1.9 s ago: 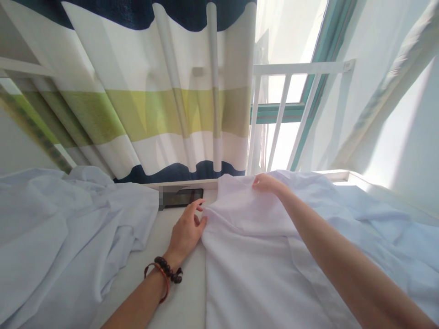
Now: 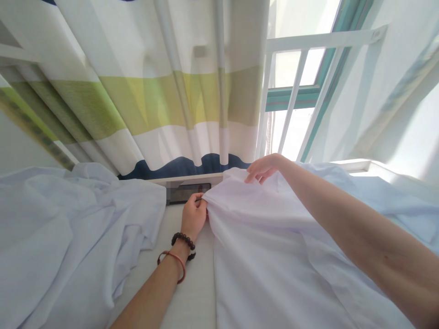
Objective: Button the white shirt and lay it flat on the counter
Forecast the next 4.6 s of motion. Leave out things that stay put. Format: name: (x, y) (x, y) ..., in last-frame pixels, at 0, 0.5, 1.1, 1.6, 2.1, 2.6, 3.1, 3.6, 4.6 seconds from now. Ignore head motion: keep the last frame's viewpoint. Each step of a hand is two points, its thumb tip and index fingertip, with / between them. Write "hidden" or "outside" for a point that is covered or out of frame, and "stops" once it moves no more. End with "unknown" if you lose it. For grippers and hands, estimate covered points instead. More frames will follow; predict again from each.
left hand: (207, 197)/(207, 198) (213, 200)/(207, 195) (221, 204)/(208, 195) (216, 203)/(211, 186) (224, 211)/(223, 212) (210, 211)/(214, 207) (213, 213)/(211, 214) (200, 209)/(204, 203) (204, 207)/(207, 201)
right hand: (245, 184)/(244, 177) (240, 164)/(243, 156) (273, 177)/(271, 177) (271, 180)/(272, 179) (275, 189)/(276, 191) (276, 181)/(274, 185) (229, 169)/(231, 168) (215, 163)/(217, 161) (220, 163)/(221, 160)

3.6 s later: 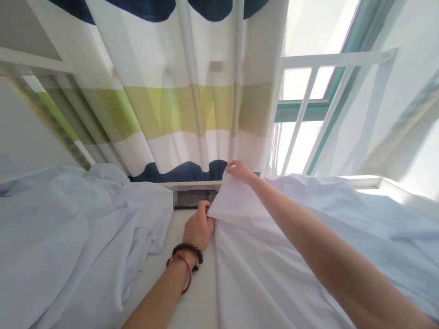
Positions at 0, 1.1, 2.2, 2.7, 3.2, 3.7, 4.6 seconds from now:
white collared button-up shirt: (314, 256) (314, 257) (313, 261) (317, 268) (318, 271) (315, 270) (315, 268)
left hand: (207, 215)/(212, 209) (212, 214)/(215, 207) (206, 212)/(207, 211) (214, 219)/(215, 218) (223, 219)/(217, 208) (216, 219)/(216, 220) (217, 232)/(213, 232)
right hand: (224, 170)/(226, 168) (228, 170)/(229, 167) (247, 181)/(240, 172) (249, 221)/(247, 205) (251, 226)/(248, 208) (242, 188)/(243, 188) (224, 186)/(229, 190)

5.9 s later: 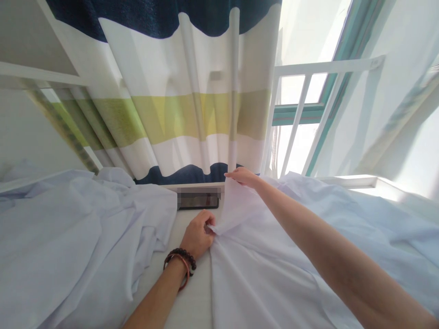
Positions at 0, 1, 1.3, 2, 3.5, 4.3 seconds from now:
white collared button-up shirt: (310, 256) (308, 263) (308, 266) (309, 268) (324, 274) (327, 272)
left hand: (211, 231)/(212, 228) (210, 223)/(212, 215) (211, 222)/(213, 217) (211, 222)/(212, 215) (216, 212)/(218, 205) (223, 219)/(221, 215)

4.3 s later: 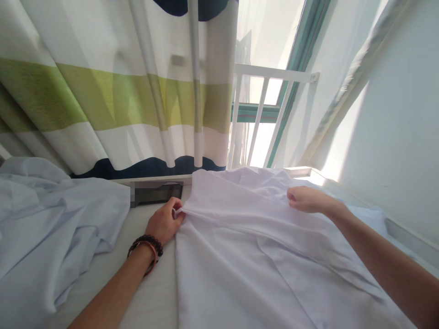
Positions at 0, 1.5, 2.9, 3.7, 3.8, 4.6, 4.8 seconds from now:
white collared button-up shirt: (268, 247) (254, 237) (256, 247) (252, 244) (253, 243) (256, 247) (256, 247)
left hand: (183, 213)/(181, 209) (158, 222)/(161, 220) (216, 220)/(208, 204) unknown
right hand: (293, 204)/(291, 204) (197, 207)/(198, 192) (232, 223)/(231, 206) (253, 191)/(257, 182) (257, 191)/(260, 183) (270, 191)/(271, 183) (270, 192)/(271, 184)

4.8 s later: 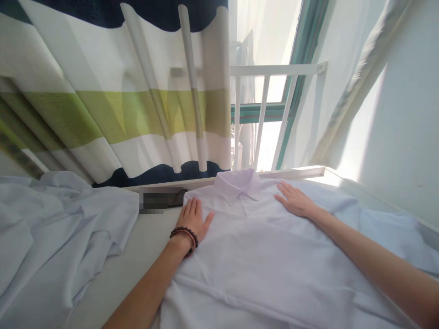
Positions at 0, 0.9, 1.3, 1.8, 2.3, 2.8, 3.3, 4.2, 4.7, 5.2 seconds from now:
white collared button-up shirt: (262, 252) (262, 252) (265, 261) (264, 262) (265, 260) (266, 258) (264, 259) (265, 261) (267, 263) (268, 264)
left hand: (210, 213)/(197, 200) (211, 211)/(198, 199) (211, 211)/(198, 199) (228, 241)/(227, 231) (219, 235)/(226, 236) (219, 242)/(215, 237) (222, 251)/(225, 248) (227, 258)/(227, 260) (227, 262)/(228, 259) (227, 258)/(228, 265)
right hand: (276, 195)/(278, 185) (345, 254)/(337, 239) (341, 251)/(327, 235) (242, 224)/(243, 216) (244, 222)/(242, 223) (235, 249)/(232, 251) (232, 257)/(232, 251) (235, 247)/(236, 252) (233, 258)/(237, 261) (233, 254)/(237, 258)

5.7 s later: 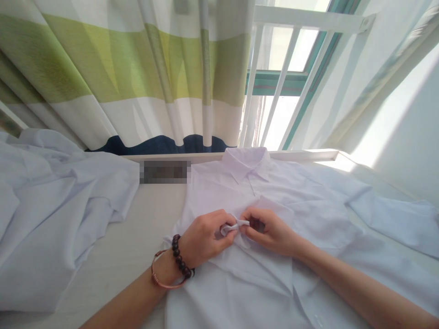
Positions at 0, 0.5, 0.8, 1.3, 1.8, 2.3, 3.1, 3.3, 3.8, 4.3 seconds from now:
left hand: (234, 232)/(235, 231) (234, 228)/(234, 229) (234, 227)/(232, 225) (237, 226)/(235, 226) (237, 228)/(237, 227) (235, 223)/(233, 221) (237, 228)/(235, 225) (238, 228)/(237, 226) stops

